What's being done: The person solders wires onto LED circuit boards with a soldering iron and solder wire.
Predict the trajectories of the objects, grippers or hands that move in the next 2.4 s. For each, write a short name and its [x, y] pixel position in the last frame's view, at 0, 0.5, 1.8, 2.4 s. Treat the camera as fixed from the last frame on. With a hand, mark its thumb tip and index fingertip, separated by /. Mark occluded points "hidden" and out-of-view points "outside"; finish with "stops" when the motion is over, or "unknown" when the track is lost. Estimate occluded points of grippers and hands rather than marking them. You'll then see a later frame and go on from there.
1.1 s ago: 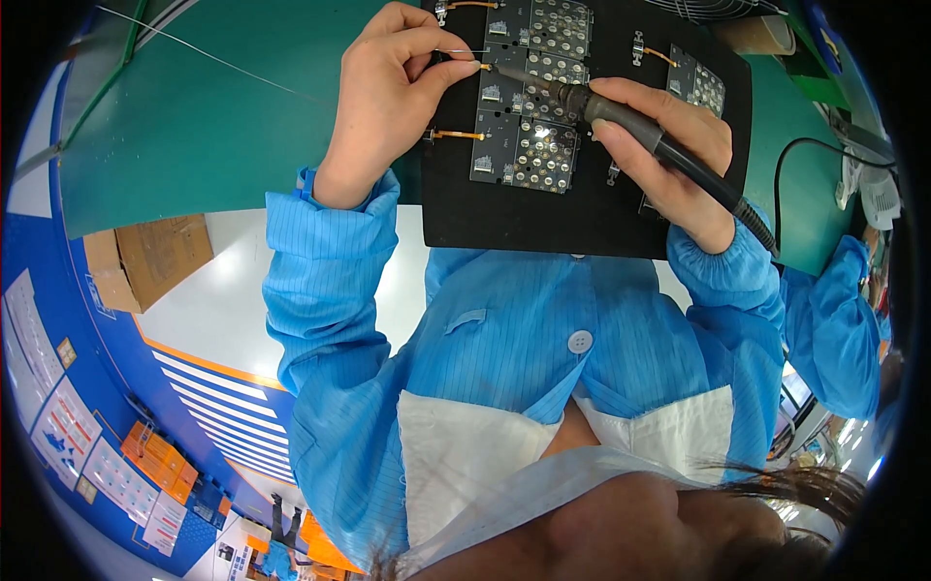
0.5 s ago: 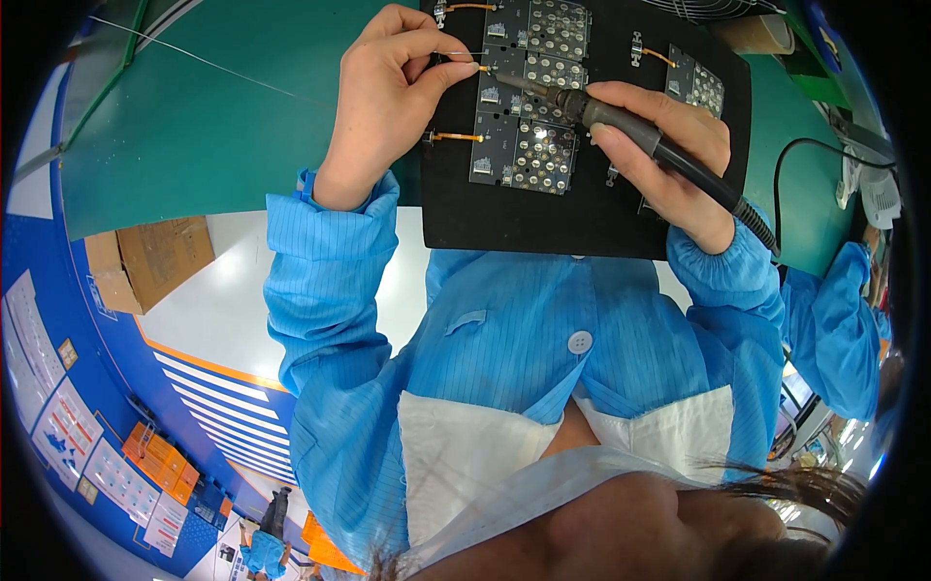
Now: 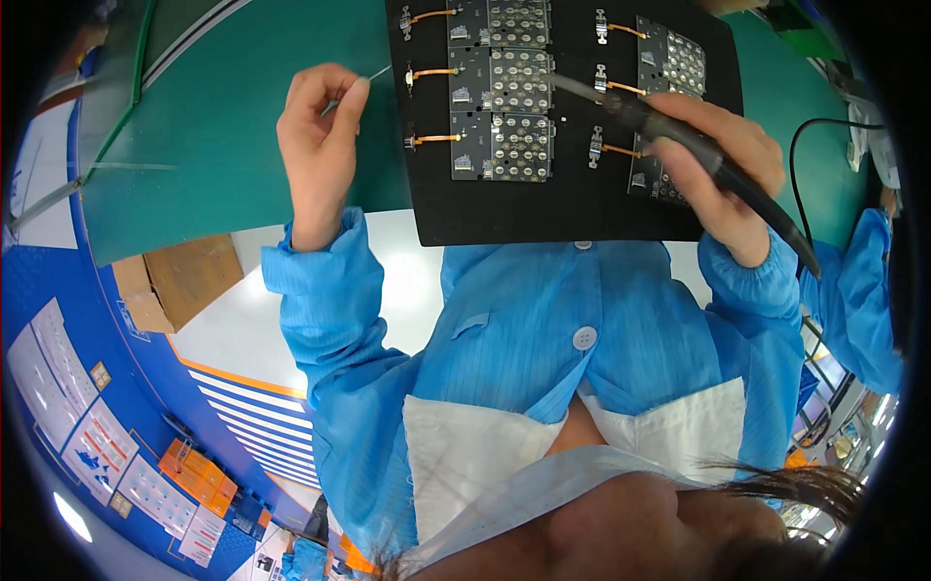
black soldering iron: [681, 138] [804, 90] [604, 186] [591, 187]
thin silver solder wire: [274, 145] [261, 226] [255, 225] [270, 211]
left hand: [362, 89]/[356, 88] [375, 150]/[381, 156] [360, 185]/[355, 180] [370, 169]/[367, 170]
right hand: [660, 146]/[655, 101] [790, 68]/[802, 50] [559, 204]/[545, 143] [544, 182]/[531, 145]

